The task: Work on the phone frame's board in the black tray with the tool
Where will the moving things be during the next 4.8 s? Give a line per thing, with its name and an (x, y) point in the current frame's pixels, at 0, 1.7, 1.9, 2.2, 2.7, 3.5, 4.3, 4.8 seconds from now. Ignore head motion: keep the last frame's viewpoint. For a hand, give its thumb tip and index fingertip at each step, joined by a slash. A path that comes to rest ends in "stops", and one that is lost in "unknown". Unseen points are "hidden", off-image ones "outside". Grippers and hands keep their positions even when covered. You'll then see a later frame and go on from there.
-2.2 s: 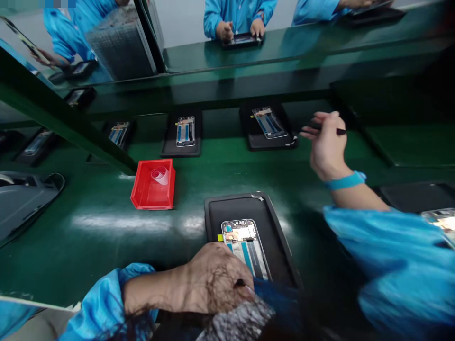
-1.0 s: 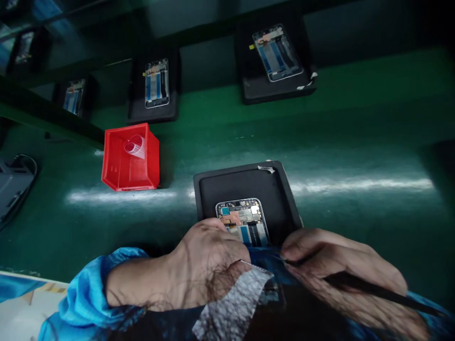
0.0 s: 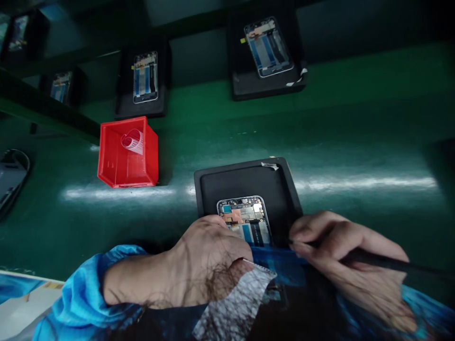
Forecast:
black stick tool: (373, 260) (373, 297) (372, 301) (372, 285) (367, 294) (369, 294) (365, 288) (364, 290)
right hand: (291, 247)/(323, 266) (298, 279)/(314, 296) (311, 289)/(322, 300) (296, 264)/(330, 296) (295, 270)/(324, 298) (298, 270)/(323, 298) (291, 266)/(306, 284) (294, 264)/(308, 285)

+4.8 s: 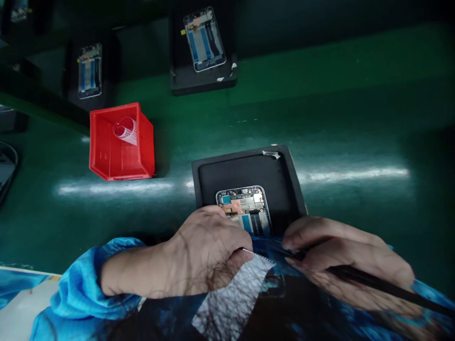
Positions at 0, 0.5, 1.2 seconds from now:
black stick tool: (366, 278) (367, 294) (374, 260)
right hand: (294, 253)/(308, 274) (310, 274)/(320, 292) (295, 251)/(323, 270)

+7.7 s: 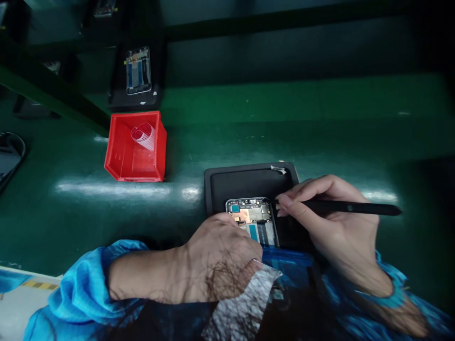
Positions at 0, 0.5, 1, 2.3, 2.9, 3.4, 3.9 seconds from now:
black tray with phone frame: (252, 212) (252, 212) (252, 212) (252, 212) (249, 233) (294, 172) (263, 67)
black stick tool: (340, 207) (340, 203) (328, 200) (341, 216) (337, 297) (418, 195) (310, 64)
blue film sheet with white backing strip: hidden hidden (260, 283) (259, 283) (228, 303) (215, 266) hidden
right hand: (276, 196)/(295, 204) (276, 195)/(295, 204) (272, 194)/(280, 204) (276, 203)/(296, 215) (294, 278)/(290, 256) (355, 165)/(347, 154) (308, 39)/(313, 34)

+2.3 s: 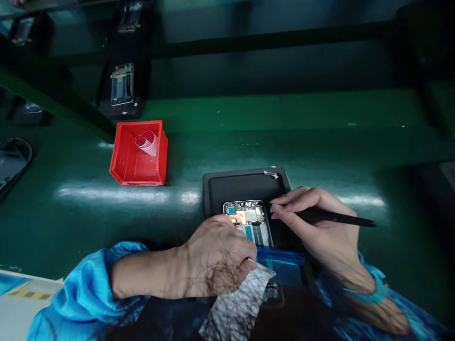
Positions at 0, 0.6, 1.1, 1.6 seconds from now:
black tray with phone frame: (248, 216) (246, 234) (287, 177) (257, 81)
black stick tool: (327, 216) (328, 294) (394, 197) (299, 79)
blue film sheet with white backing strip: (256, 282) (226, 301) (214, 268) hidden
left hand: (252, 263)/(241, 270) (211, 300)/(206, 300) (208, 281)/(205, 270) unknown
right hand: (270, 205)/(288, 215) (288, 277)/(285, 255) (339, 171)/(333, 160) (296, 59)/(301, 54)

